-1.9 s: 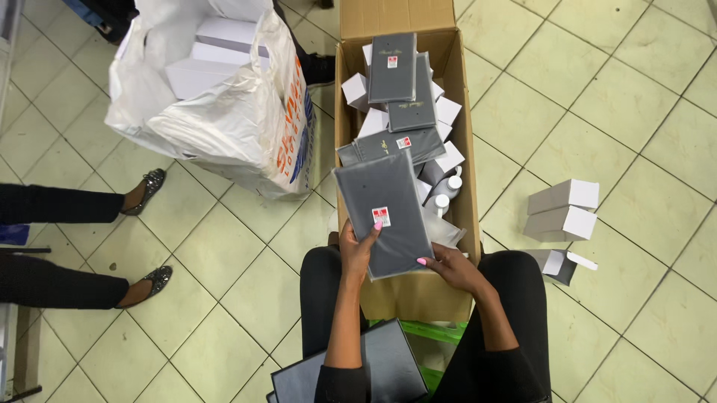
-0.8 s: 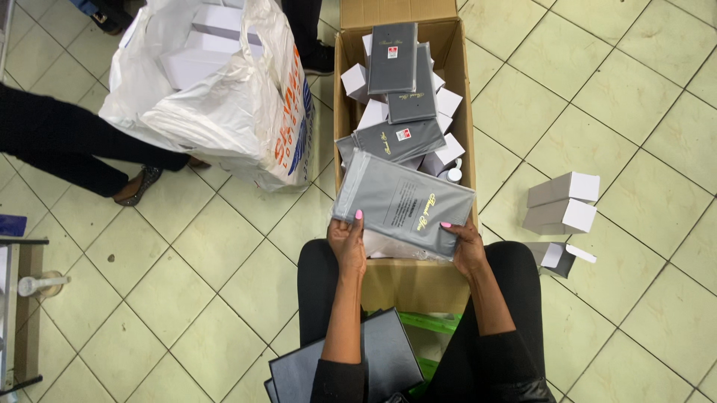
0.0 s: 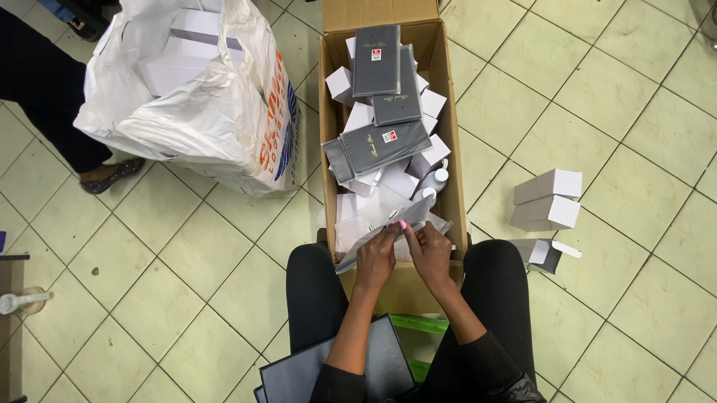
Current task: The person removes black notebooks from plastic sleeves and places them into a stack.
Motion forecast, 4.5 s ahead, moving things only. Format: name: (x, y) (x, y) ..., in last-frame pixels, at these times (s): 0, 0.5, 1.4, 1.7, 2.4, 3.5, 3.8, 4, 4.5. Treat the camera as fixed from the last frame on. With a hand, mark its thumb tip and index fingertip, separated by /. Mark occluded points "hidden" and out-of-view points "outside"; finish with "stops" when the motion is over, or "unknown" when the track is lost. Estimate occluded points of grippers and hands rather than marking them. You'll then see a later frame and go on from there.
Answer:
black Thank You notebook: (387, 232) (384, 233) (387, 239) (388, 233) (389, 253) (398, 237) (431, 226) (437, 223) (490, 192)
clear plastic sleeve: (387, 232) (383, 235) (388, 243) (392, 235) (390, 255) (392, 241) (360, 236) (349, 229) (360, 221)
left hand: (391, 238)/(402, 228) (384, 238)/(395, 220) (370, 242)/(384, 231) (370, 240)/(378, 229) (381, 234)/(385, 226) (354, 218)/(350, 218) (321, 217)/(322, 220) (307, 222)/(304, 226) (317, 224)/(309, 224)
right hand: (403, 226)/(417, 240) (409, 233)/(413, 243) (419, 257)/(420, 254) (420, 263)/(429, 238) (489, 213)/(479, 225) (451, 217)/(443, 217) (481, 208)/(475, 208) (484, 208)/(481, 209) (536, 210)/(534, 215)

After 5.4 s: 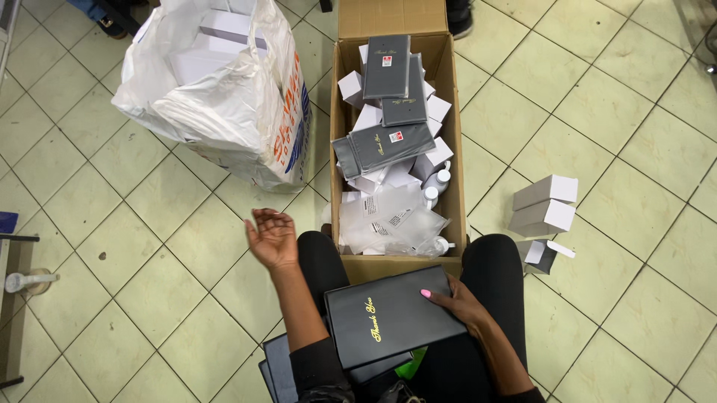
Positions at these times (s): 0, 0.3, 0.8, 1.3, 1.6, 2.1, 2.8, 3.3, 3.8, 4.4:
black Thank You notebook: (394, 316) (388, 320) (349, 342) (332, 348) (325, 346) stops
black Thank You notebook: (391, 144) (391, 144) (391, 144) (391, 144) (391, 144) (395, 151) (399, 156) (412, 196) (423, 210) (442, 213)
clear plastic sleeve: (391, 144) (391, 144) (391, 144) (391, 144) (391, 144) (395, 151) (399, 156) (412, 196) (420, 210) (439, 214)
left hand: (247, 220)/(254, 213) (225, 234)/(225, 229) (279, 328)/(277, 328) (356, 196)/(346, 183) (358, 212)/(346, 206) (361, 214)/(354, 211) (365, 210)/(356, 208) (384, 226)/(379, 220) (366, 221)/(364, 208) (392, 235)/(379, 218)
right hand: (424, 292)/(422, 278) (416, 295)/(416, 280) (381, 316)/(392, 287) (361, 348)/(375, 293) (387, 260)/(383, 250) (380, 175)/(377, 172) (399, 171)/(400, 176) (438, 222)/(423, 212) (424, 228)/(423, 217) (442, 224)/(441, 214)

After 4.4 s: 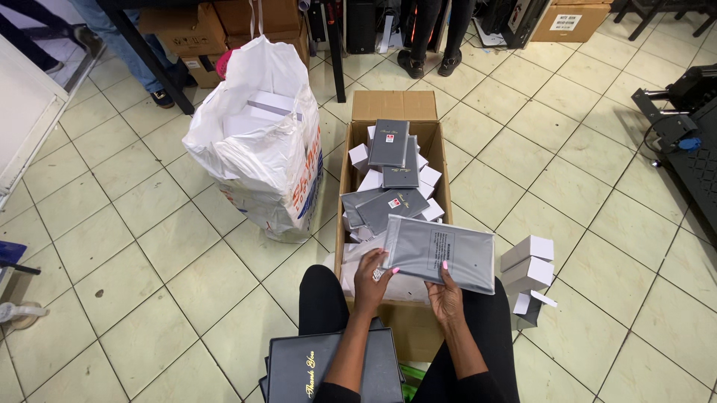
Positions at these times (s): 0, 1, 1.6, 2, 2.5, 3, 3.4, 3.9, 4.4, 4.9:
black Thank You notebook: (441, 254) (454, 255) (435, 257) (437, 253) (436, 256) (430, 257) (413, 262) (403, 268) (379, 250) (413, 261)
clear plastic sleeve: (439, 254) (450, 255) (430, 259) (433, 258) (434, 260) (429, 261) (413, 266) (462, 269) (478, 265) (457, 259)
left hand: (399, 268)/(388, 252) (352, 256)/(344, 256) (366, 261)/(364, 268) (367, 262)/(365, 263) (367, 261)/(367, 266) (378, 265)/(377, 266) (373, 262)/(367, 269) (358, 260)/(356, 269) (337, 260)/(341, 265) (351, 259)/(351, 261)
right hand: (442, 267)/(440, 259) (454, 271)/(455, 261) (442, 270)/(439, 264) (442, 266)/(443, 267) (448, 264)/(446, 258) (445, 269)/(438, 266) (471, 258)/(457, 252) (513, 273)/(514, 267) (516, 274)/(528, 268) (422, 267)/(433, 259)

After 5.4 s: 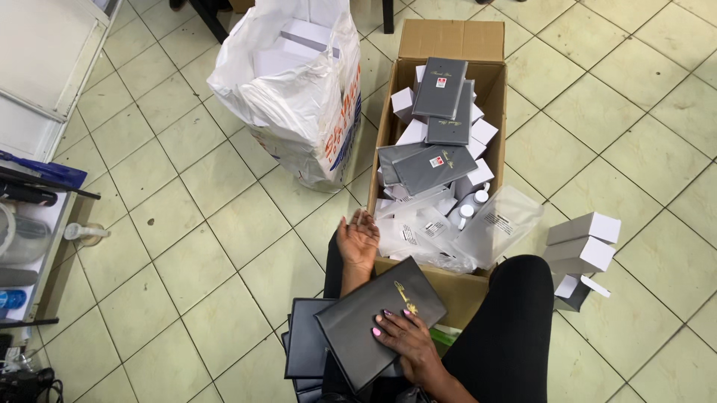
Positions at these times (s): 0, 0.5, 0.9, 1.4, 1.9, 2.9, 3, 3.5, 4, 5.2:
black Thank You notebook: (319, 338) (319, 338) (324, 332) (330, 326) (350, 278) hidden hidden hidden hidden hidden
black Thank You notebook: (380, 321) (365, 338) (369, 336) (374, 330) (420, 301) (366, 316) (368, 317) (344, 285) stops
black Thank You notebook: (434, 168) (434, 168) (434, 168) (434, 168) (434, 168) (434, 168) (434, 168) (434, 168) (438, 175) (434, 187)
clear plastic sleeve: (434, 168) (434, 168) (434, 168) (434, 168) (434, 168) (434, 168) (434, 168) (434, 168) (438, 175) (434, 188)
stack of black notebooks: (314, 378) (325, 373) (333, 369) (342, 365) (355, 319) stops
left hand: (345, 216)/(360, 211) (356, 303)/(337, 281) (347, 309)/(326, 285) (309, 344)/(287, 344) (325, 291)/(309, 267) (328, 286)/(275, 282) (329, 271)/(280, 264) (417, 196)/(409, 195) (417, 201)/(409, 200) (418, 202)/(415, 194)
right hand: (400, 340)/(374, 332) (388, 358)/(363, 361) (391, 320)/(397, 303) (401, 322)/(419, 300) (446, 282)/(447, 256) (371, 315)/(384, 298) (368, 316)/(381, 298) (415, 267)/(411, 262) (430, 186)/(436, 201) (438, 243)/(446, 206)

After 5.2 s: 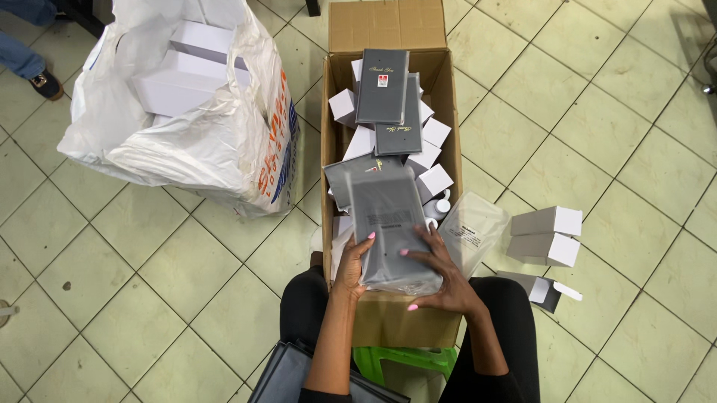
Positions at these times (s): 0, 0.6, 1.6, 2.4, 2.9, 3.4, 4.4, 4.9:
black Thank You notebook: (390, 228) (383, 230) (359, 251) (396, 255) (401, 241) (401, 243) (407, 286) (417, 281)
clear plastic sleeve: (390, 231) (383, 230) (359, 251) (396, 255) (398, 238) (401, 241) (407, 284) (417, 279)
left hand: (374, 239)/(370, 225) (366, 233)/(365, 222) (365, 243)/(376, 222) (380, 244)/(390, 223) (399, 239)/(372, 214) (401, 242)/(397, 246) (369, 236)/(373, 233) (376, 244)/(373, 236)
right hand: (404, 302)/(407, 253) (416, 256)/(436, 237) (420, 256)/(420, 265) (452, 235)/(455, 229) (404, 262)/(411, 246) (403, 266)/(406, 249) (406, 272)/(413, 272) (420, 265)/(423, 264)

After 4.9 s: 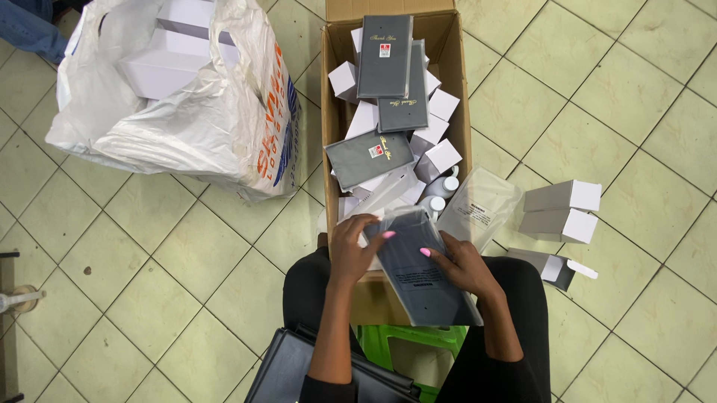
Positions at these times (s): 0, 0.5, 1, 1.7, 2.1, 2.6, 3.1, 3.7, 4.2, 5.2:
black Thank You notebook: (421, 269) (413, 274) (424, 272) (414, 265) (393, 235) (390, 246) (422, 251) (476, 238) (391, 333) (331, 397)
clear plastic sleeve: (421, 266) (413, 272) (422, 269) (414, 263) (396, 234) (393, 246) (413, 251) (397, 212) (302, 165) (228, 283)
left hand: (379, 230)/(376, 221) (365, 221)/(367, 221) (382, 228)/(379, 226) (357, 233)/(373, 227) (395, 241)/(398, 229) (392, 251)/(401, 238) (399, 257)/(399, 234) (330, 214)/(337, 214) (299, 218)/(302, 211) (192, 323)/(196, 321)
right hand: (425, 251)/(429, 249) (420, 261)/(420, 254) (439, 254)/(432, 245) (441, 262)/(428, 250) (442, 230)/(452, 222) (422, 246)/(425, 235) (454, 252)/(451, 239) (543, 246)/(551, 228) (462, 381)/(454, 385) outside

